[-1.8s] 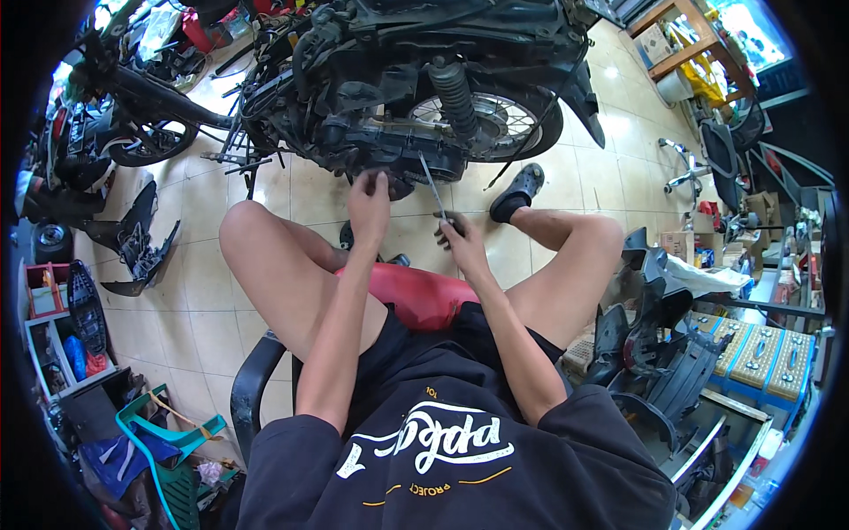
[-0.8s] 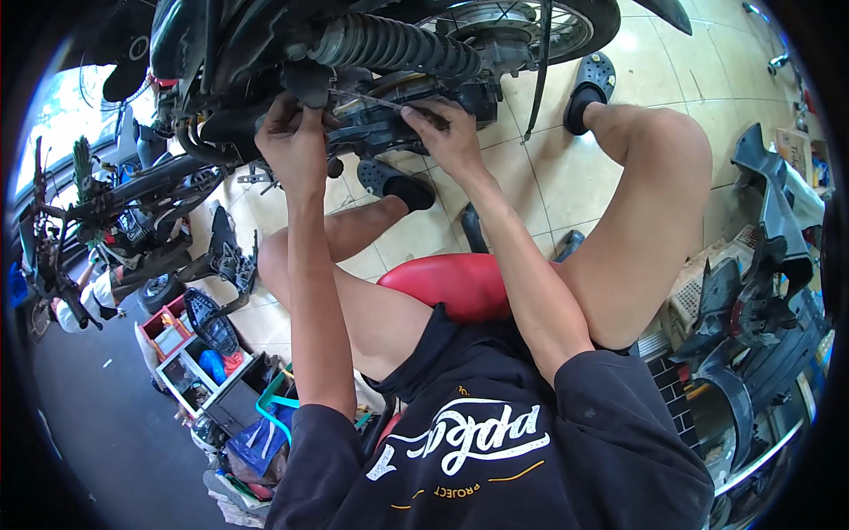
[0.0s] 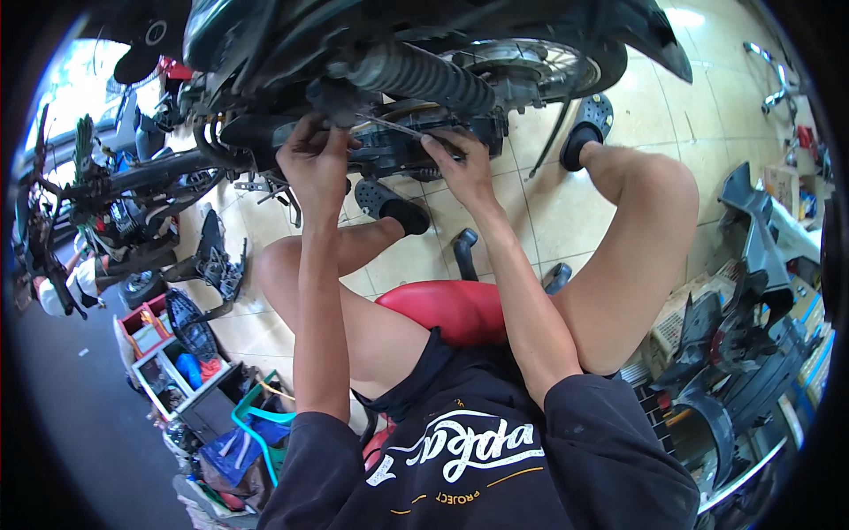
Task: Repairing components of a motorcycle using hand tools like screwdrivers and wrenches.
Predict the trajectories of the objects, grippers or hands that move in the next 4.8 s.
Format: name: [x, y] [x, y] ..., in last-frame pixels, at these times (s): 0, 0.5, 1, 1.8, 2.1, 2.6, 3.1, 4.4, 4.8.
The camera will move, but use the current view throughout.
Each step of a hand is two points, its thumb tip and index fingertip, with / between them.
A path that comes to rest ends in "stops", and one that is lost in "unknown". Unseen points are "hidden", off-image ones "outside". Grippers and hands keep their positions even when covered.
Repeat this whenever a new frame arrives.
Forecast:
long screwdriver with black and yellow handle: [409, 131] [447, 125] [459, 123] [458, 123] [458, 124] [455, 123] [452, 127] [450, 132] [437, 126]
left hand: [344, 118]/[344, 113] [362, 114]/[357, 96] [367, 112]/[360, 97] [372, 120]/[364, 104] [372, 117]/[363, 100] [367, 117]/[364, 101] [366, 117]/[364, 105] [362, 134]/[366, 140] [344, 127]/[362, 114]
right hand: [430, 140]/[433, 132] [454, 138]/[454, 132] [464, 132]/[456, 130] [465, 132]/[456, 131] [465, 133]/[457, 134] [461, 132]/[453, 134] [460, 132]/[452, 135] [456, 139]/[454, 137] [449, 136]/[451, 133]

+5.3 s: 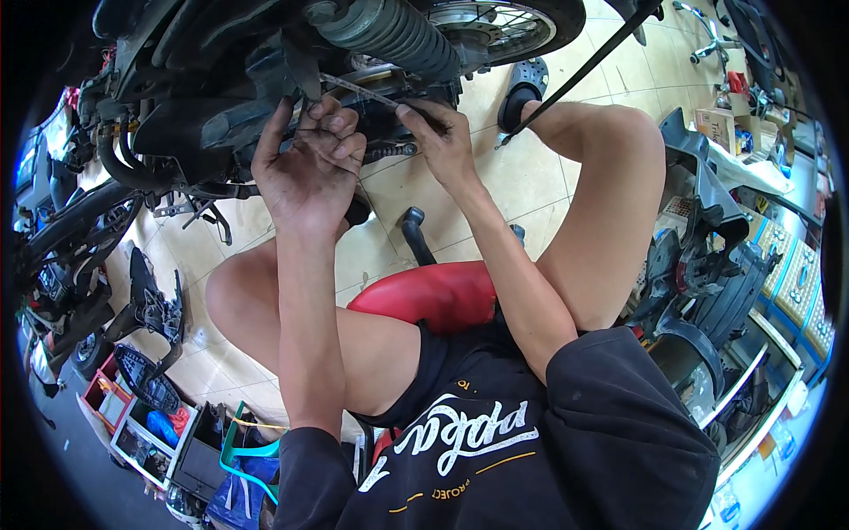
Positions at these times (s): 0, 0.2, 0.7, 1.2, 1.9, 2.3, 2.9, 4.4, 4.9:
long screwdriver with black and yellow handle: [386, 101] [381, 102] [377, 102] [378, 102] [381, 102] [386, 101] [406, 90] [405, 124] [360, 154]
left hand: [283, 106]/[314, 105] [278, 111]/[304, 102] [275, 111]/[305, 98] [276, 112]/[305, 95] [278, 111]/[308, 100] [278, 112]/[312, 102] [274, 129]/[306, 107] [254, 164]/[254, 156] [271, 196]/[270, 182]
right hand: [402, 112]/[400, 110] [397, 112]/[398, 106] [393, 112]/[395, 105] [394, 110]/[395, 103] [395, 110]/[396, 104] [398, 109]/[396, 104] [411, 97]/[406, 93] [424, 148]/[423, 125] [388, 181]/[386, 150]

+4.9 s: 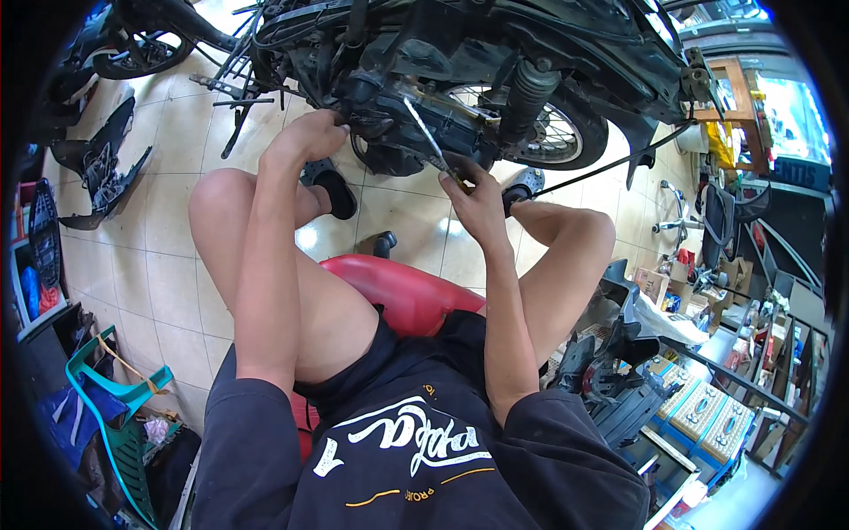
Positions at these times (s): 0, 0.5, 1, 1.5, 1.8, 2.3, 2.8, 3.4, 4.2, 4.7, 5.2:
long screwdriver with black and yellow handle: [436, 147] [416, 154] [410, 165] [455, 163] [463, 157] [462, 167] [470, 159] [509, 169] [506, 168] [511, 162] [505, 161]
left hand: [345, 127]/[341, 120] [347, 128]/[343, 118] [370, 151]/[359, 103] [371, 135]/[366, 99] [372, 136]/[360, 99] [372, 137]/[358, 93] [377, 137]/[371, 95] [378, 137]/[373, 97] unknown
right hand: [446, 175]/[451, 158] [432, 179]/[436, 161] [419, 193]/[427, 179] [462, 187]/[467, 172] [465, 188]/[471, 172] [467, 192]/[472, 178] [479, 184]/[484, 169] [510, 183]/[518, 168] [508, 186]/[509, 176] [499, 186]/[508, 173] [493, 185]/[504, 171]

